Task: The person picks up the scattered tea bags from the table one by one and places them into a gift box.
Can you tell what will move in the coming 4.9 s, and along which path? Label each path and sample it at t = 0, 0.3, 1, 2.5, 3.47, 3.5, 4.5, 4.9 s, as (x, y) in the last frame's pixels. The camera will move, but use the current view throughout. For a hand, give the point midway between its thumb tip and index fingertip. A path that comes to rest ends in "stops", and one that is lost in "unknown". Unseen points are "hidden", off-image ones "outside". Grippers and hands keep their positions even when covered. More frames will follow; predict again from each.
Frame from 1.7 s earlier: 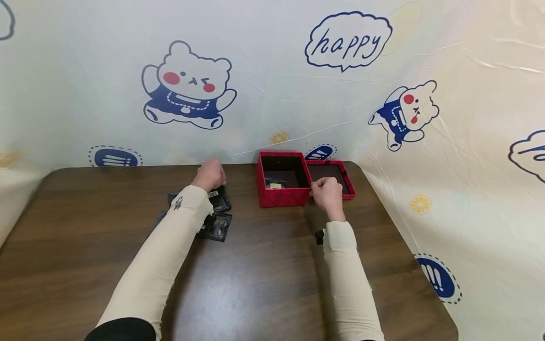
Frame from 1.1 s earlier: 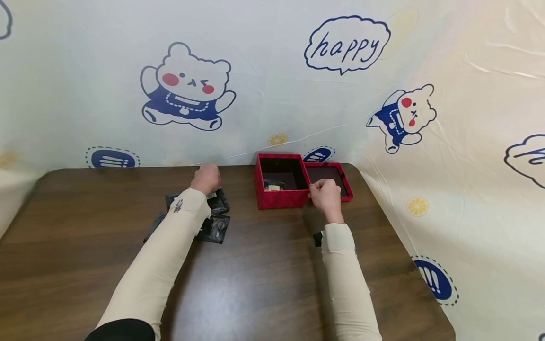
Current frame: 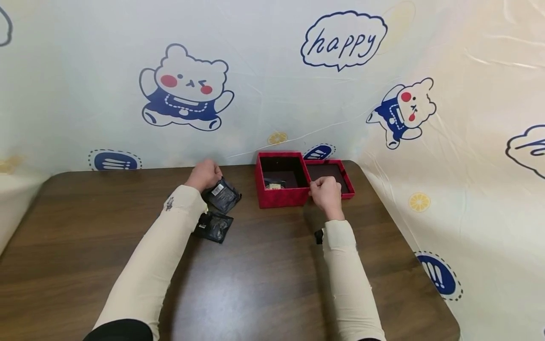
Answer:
black tea bag packet: (223, 196) (228, 189) (233, 175) (258, 165) (281, 168) (281, 168) (289, 179) (281, 180)
left hand: (209, 178) (212, 172) (216, 158) (243, 146) (268, 147) (269, 148) (280, 171) (277, 170)

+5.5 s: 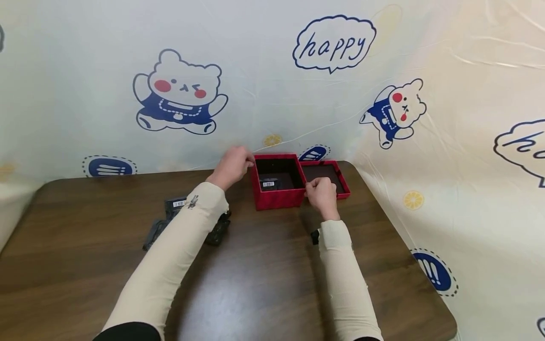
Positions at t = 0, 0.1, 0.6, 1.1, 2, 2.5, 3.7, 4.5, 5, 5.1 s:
black tea bag packet: (217, 231) (217, 231) (217, 231) (217, 231) (217, 231) (217, 231) (199, 228) (218, 213) (236, 194) (238, 192)
left hand: (245, 164) (242, 167) (225, 174) (214, 182) (200, 203) (194, 210) (198, 210) (210, 194) (220, 178) (222, 176)

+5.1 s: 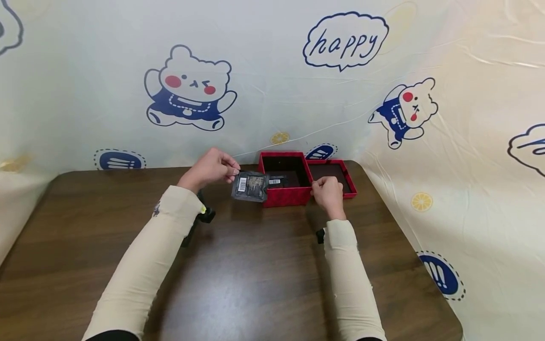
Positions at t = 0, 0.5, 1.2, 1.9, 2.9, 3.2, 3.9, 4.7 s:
black tea bag packet: (251, 188) (261, 181) (266, 172) (271, 168) (284, 168) (288, 174) (292, 177) (283, 180)
left hand: (229, 173) (239, 167) (245, 160) (252, 152) (272, 151) (279, 159) (279, 169) (258, 160)

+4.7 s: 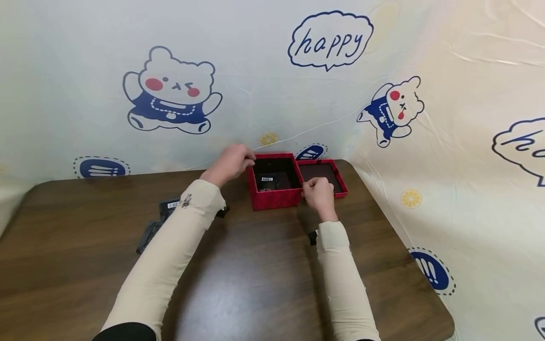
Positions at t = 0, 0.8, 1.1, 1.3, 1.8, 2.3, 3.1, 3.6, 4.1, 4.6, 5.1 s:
black tea bag packet: (169, 208) (169, 208) (169, 208) (169, 208) (169, 208) (169, 208) (174, 215) (182, 209) (196, 203) (209, 187) (234, 173)
left hand: (246, 163) (211, 174) (199, 179) (195, 182) (187, 188) (180, 195) (179, 199) (178, 188) (182, 184) (191, 169) (212, 160)

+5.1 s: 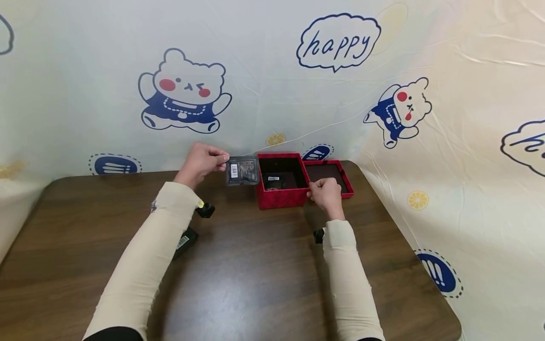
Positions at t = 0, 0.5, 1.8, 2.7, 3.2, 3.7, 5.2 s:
black tea bag packet: (243, 170) (262, 169) (277, 177) (281, 181) stops
left hand: (220, 158) (238, 158) (261, 165) (247, 165) (227, 173) (204, 183) (170, 220)

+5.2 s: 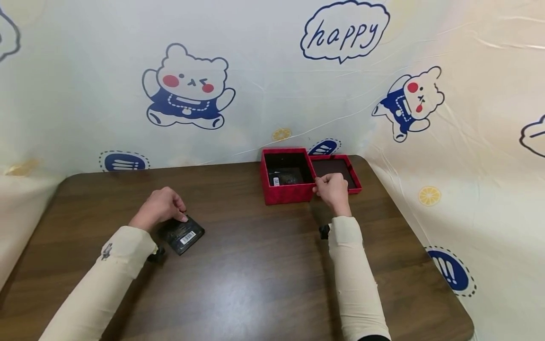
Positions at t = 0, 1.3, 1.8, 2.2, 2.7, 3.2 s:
black tea bag packet: (182, 234) (214, 214) (232, 193) (247, 182) (263, 170) (279, 166)
left hand: (177, 215) (194, 198) (211, 180) (225, 170) (239, 159) (254, 156)

